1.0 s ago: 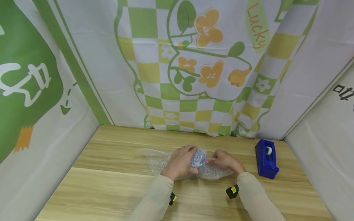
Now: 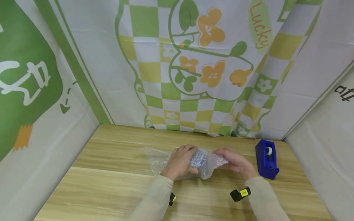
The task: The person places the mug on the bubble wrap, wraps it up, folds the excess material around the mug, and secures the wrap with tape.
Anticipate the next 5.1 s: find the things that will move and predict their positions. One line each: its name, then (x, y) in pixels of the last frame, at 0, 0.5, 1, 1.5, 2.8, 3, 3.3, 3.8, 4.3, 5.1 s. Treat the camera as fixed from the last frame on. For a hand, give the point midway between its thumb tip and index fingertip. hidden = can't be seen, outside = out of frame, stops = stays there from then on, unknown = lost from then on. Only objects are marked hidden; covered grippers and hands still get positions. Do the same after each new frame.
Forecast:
mug in bubble wrap: (192, 163) (189, 163) (188, 163) stops
left hand: (193, 158) (191, 157) (189, 155) (189, 156) (167, 165) (166, 167) (168, 165) (168, 167) (167, 172) (163, 166)
right hand: (206, 153) (200, 154) (193, 156) (191, 154) stops

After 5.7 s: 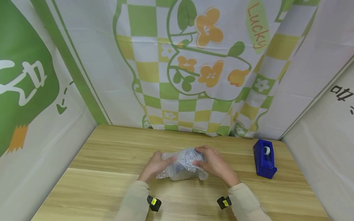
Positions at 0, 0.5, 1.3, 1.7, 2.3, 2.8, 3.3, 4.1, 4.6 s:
mug in bubble wrap: (184, 165) (187, 163) (193, 165) (196, 166) stops
left hand: (164, 154) (171, 152) (186, 159) (188, 160) (188, 160) (187, 162) stops
right hand: (189, 154) (189, 154) (190, 158) (194, 159) (194, 159) (190, 160) (189, 162) (209, 154) (264, 161)

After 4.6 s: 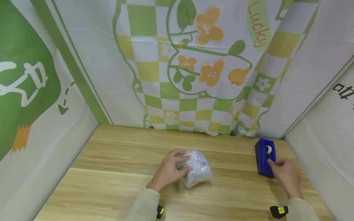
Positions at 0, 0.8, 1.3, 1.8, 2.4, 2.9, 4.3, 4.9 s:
strip of clear tape: hidden hidden (273, 160) (274, 162) (272, 163) (273, 163) (273, 171) (273, 171)
left hand: (186, 161) (188, 158) (189, 154) stops
right hand: (265, 160) (264, 164) (268, 165) (269, 168) (263, 168) (265, 167) (262, 167) (261, 168)

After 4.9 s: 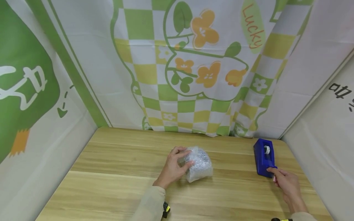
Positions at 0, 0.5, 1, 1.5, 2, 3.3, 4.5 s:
strip of clear tape: (271, 171) (269, 176) (251, 167) (225, 156) (198, 153) (198, 154) hidden
right hand: (260, 168) (259, 173) (243, 164) (218, 155) (192, 152) (194, 151) unknown

